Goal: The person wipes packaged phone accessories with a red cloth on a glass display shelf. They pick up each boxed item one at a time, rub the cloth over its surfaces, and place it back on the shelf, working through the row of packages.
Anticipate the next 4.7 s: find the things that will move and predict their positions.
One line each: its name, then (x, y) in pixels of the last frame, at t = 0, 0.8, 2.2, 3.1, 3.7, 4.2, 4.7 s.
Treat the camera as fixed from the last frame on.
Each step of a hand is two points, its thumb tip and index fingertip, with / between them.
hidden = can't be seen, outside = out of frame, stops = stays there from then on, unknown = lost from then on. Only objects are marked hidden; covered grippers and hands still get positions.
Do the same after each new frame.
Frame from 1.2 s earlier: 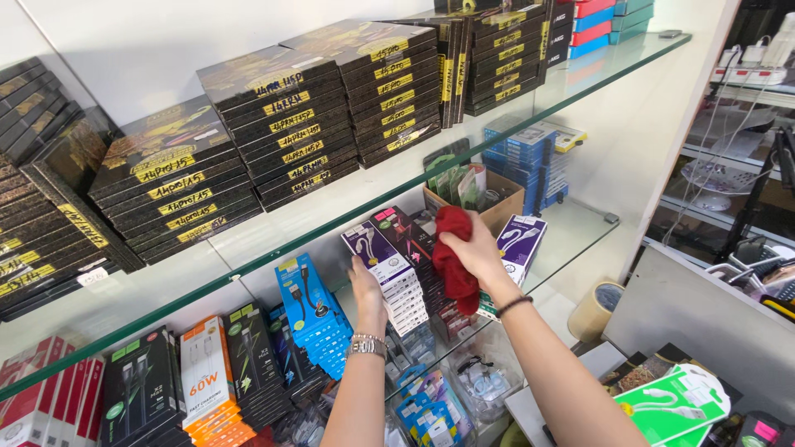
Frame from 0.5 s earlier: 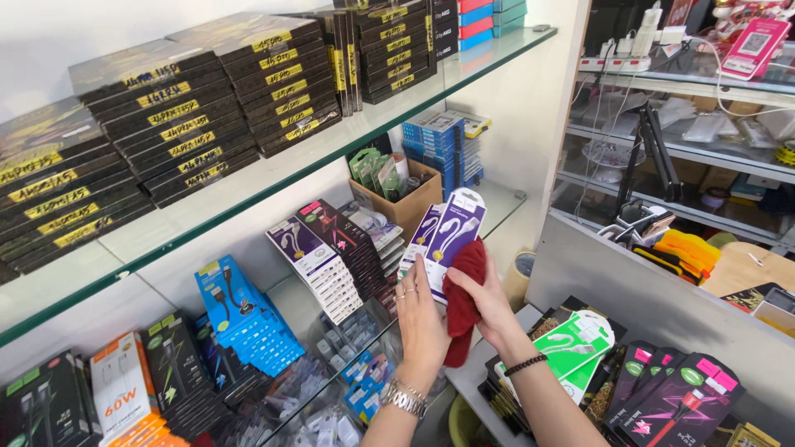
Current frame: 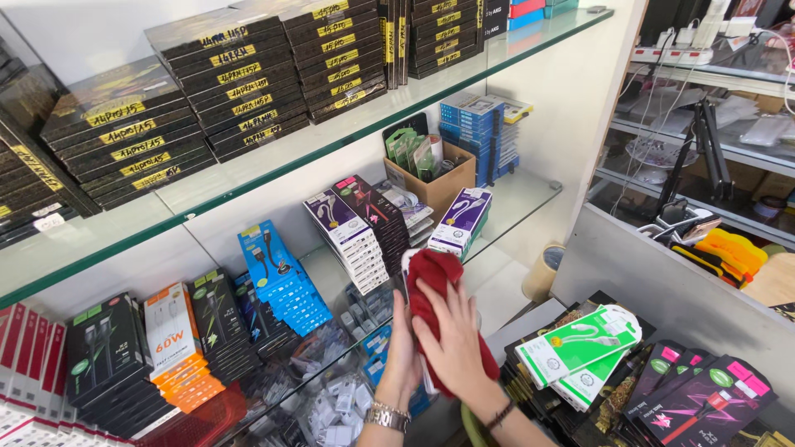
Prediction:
red cloth: (441, 304) (441, 282) (443, 314) (493, 289) (407, 301) (395, 284) (381, 282)
purple and white cable box: (416, 317) (419, 320) (329, 203) (331, 209) stops
purple and white cable box: (461, 220) (461, 220) (461, 220) (464, 210) (368, 271) (389, 328) (362, 323)
left hand: (404, 297)/(431, 291) (428, 314)/(423, 287) (333, 204)/(293, 202) (470, 240)/(436, 206) (371, 263)/(387, 257) (378, 315)/(375, 302) (365, 323)/(356, 320)
right hand: (416, 323)/(422, 285) (435, 251)/(429, 251) (441, 296)/(448, 279) (528, 250)/(499, 251) (386, 326)/(407, 273) (376, 257)/(387, 237) (362, 257)/(363, 246)

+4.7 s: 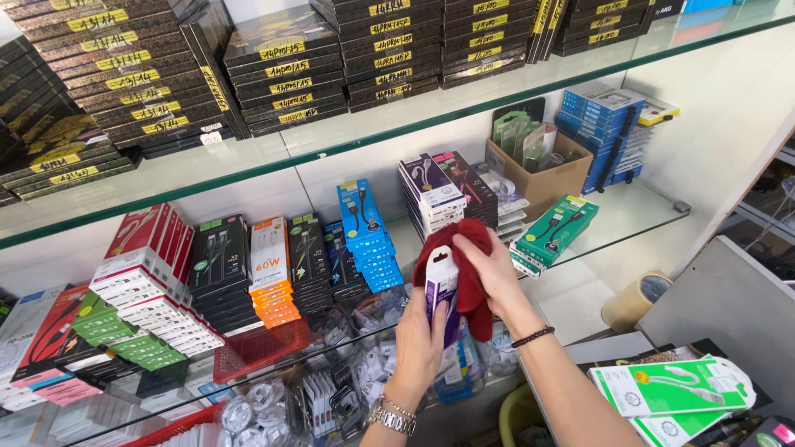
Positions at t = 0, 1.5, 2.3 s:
red cloth: (467, 267) (572, 317) (488, 272)
purple and white cable box: (442, 302) (429, 178) (429, 178)
green cable box: (554, 230) (569, 230) (464, 287)
left hand: (443, 302)/(434, 297) (564, 268)/(535, 222) (449, 280)/(475, 276)
right hand: (455, 237)/(456, 227) (632, 291)/(605, 281) (463, 294)/(481, 255)

